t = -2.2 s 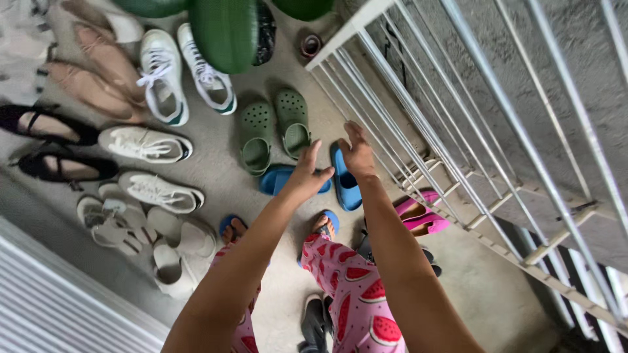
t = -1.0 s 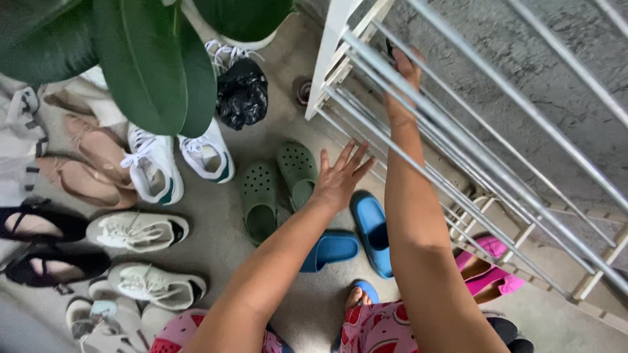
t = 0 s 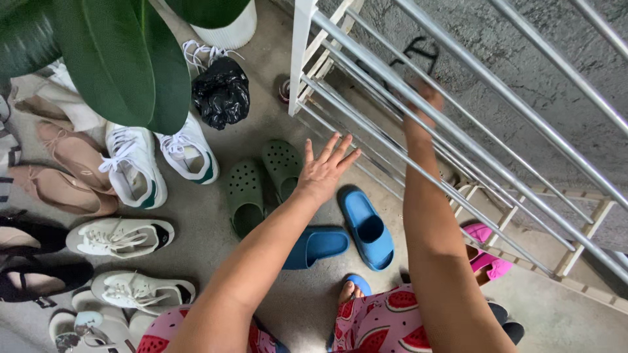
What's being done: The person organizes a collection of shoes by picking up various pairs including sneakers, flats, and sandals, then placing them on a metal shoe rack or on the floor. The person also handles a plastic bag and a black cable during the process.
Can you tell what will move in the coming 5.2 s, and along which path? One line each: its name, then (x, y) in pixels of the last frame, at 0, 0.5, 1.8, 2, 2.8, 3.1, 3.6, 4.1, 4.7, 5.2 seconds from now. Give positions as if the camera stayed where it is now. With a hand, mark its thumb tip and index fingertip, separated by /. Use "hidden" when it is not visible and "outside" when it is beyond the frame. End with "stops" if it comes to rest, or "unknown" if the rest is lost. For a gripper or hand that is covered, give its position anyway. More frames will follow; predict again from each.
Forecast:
black clothes hanger: (402, 71) (444, 53) (454, 87) (394, 111) (259, 212) (175, 238) outside hidden hidden hidden
left hand: (326, 171)/(360, 149) (321, 171)/(359, 146) (318, 160)/(355, 139) (320, 164)/(357, 140) (211, 227)/(224, 220) (113, 282)/(134, 270) outside unknown
right hand: (429, 73)/(425, 74) (465, 71)/(453, 71) (471, 116)/(464, 116) (427, 137)/(421, 141) (300, 205)/(310, 199) (264, 181)/(273, 173) outside unknown

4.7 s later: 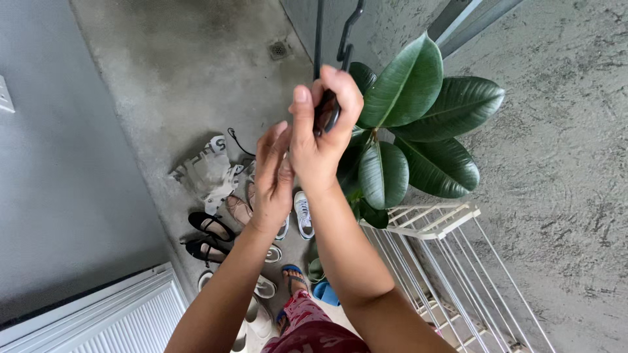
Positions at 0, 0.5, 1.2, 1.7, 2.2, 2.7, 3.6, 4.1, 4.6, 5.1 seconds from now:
black clothes hanger: (334, 49) (360, 2) (303, 18) hidden hidden hidden hidden hidden hidden hidden
left hand: (289, 159)/(290, 130) (294, 161)/(293, 127) (284, 165)/(285, 112) (236, 201)/(241, 200) (305, 250)/(320, 238) (283, 279)/(277, 256) (318, 287)/(319, 267) (361, 314)/(351, 319) outside/(432, 328) outside
right hand: (299, 90)/(330, 70) outside (288, 59)/(346, 17) (242, 218)/(241, 202) (322, 229)/(319, 218) (353, 268)/(342, 260) (332, 267)/(310, 265) (377, 308)/(375, 315) outside outside

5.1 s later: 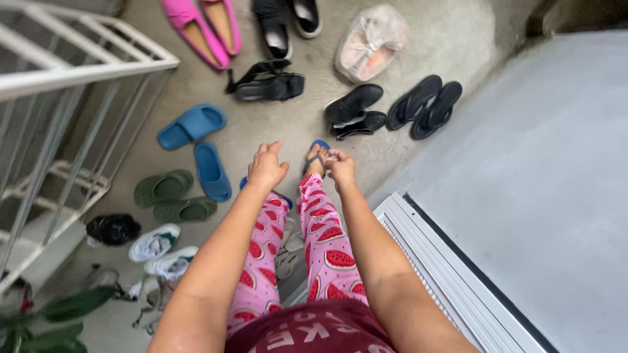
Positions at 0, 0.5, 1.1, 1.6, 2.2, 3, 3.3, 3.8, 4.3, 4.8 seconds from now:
pair of black ankle boots: (355, 111) (355, 111) (355, 111) (383, 121) (384, 120) (198, 157) (161, 164) (156, 124) (120, 92) (125, 93)
left hand: (287, 164)/(278, 143) (317, 138)/(314, 121) (302, 158)/(298, 141) (310, 157)/(307, 140) (302, 161)/(303, 146) (181, 209)/(178, 201) (149, 203)/(155, 205) (144, 160)/(149, 167) (125, 131)/(127, 129) (127, 137)/(100, 127)
right hand: (325, 160)/(327, 153) (359, 127)/(357, 132) (380, 147)/(380, 152) (353, 132)/(375, 126) (369, 128)/(377, 128) (201, 213)/(194, 208) (166, 230)/(159, 220) (158, 177)/(141, 176) (145, 150)/(125, 145) (128, 152)/(148, 117)

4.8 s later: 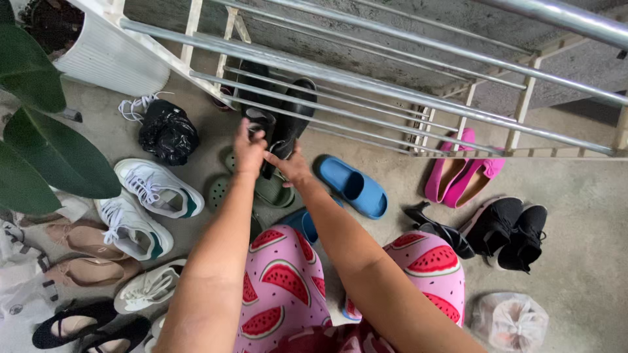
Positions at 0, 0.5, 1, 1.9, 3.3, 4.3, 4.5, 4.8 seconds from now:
pair of black ankle boots: (275, 110) (279, 107) (267, 97) (252, 113) (268, 97) (217, 142) stops
left hand: (262, 142)/(247, 120) (257, 162)/(224, 157) (278, 133)/(269, 122) (246, 128)/(239, 124) (249, 132)/(231, 120) (267, 220)/(282, 214) (329, 236)/(353, 229) (460, 330)/(461, 302)
right hand: (264, 155)/(297, 139) (285, 137)/(294, 127) (279, 129)/(280, 119) (279, 148)/(278, 128) (274, 149)/(283, 131) (282, 260)/(278, 242) (325, 251)/(329, 229) (391, 246)/(374, 228)

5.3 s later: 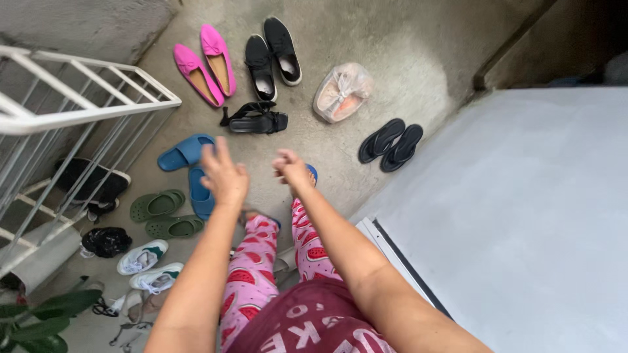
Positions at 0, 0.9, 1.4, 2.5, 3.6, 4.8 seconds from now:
tied plastic bag of pink shoes: (342, 92) (341, 116) (281, 177) (212, 126) (227, 77) (227, 77)
left hand: (240, 168)/(221, 142) (301, 155)/(306, 133) (281, 195)/(284, 176) (219, 190)/(200, 166) (214, 139)/(189, 121) (222, 283)/(211, 285)
right hand: (277, 165)/(278, 153) (318, 147)/(323, 140) (289, 195)/(293, 186) (221, 162)/(219, 152) (199, 123)/(199, 117) (221, 251)/(220, 249)

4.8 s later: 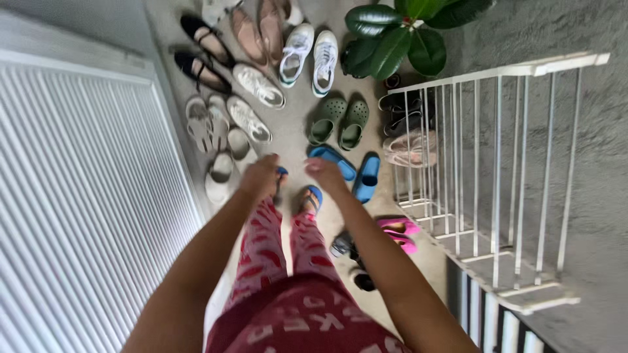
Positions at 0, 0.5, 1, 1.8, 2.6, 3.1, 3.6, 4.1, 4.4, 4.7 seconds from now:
beige flat with dark toe cap: hidden outside outside outside outside outside outside (290, 13) (264, 42) (258, 80)
beige flat with dark toe cap: (291, 11) (291, 11) (291, 11) (291, 11) (291, 11) (285, 8) (248, 3) (238, 36) (241, 60) (235, 81)
left hand: (284, 176)/(279, 158) (246, 179)/(244, 163) (220, 126)/(216, 102) (222, 12)/outside (274, 21)/(269, 11) (281, 9)/outside outside (235, 21)/(230, 14) (226, 42)/(231, 37) (229, 67)/(231, 67)
right hand: (307, 170)/(304, 163) (295, 161)/(293, 158) (268, 114)/(266, 114) outside outside (325, 10)/(331, 3) (266, 1)/outside (278, 6)/(273, 0) (236, 30)/(231, 2) (234, 72)/(228, 41)

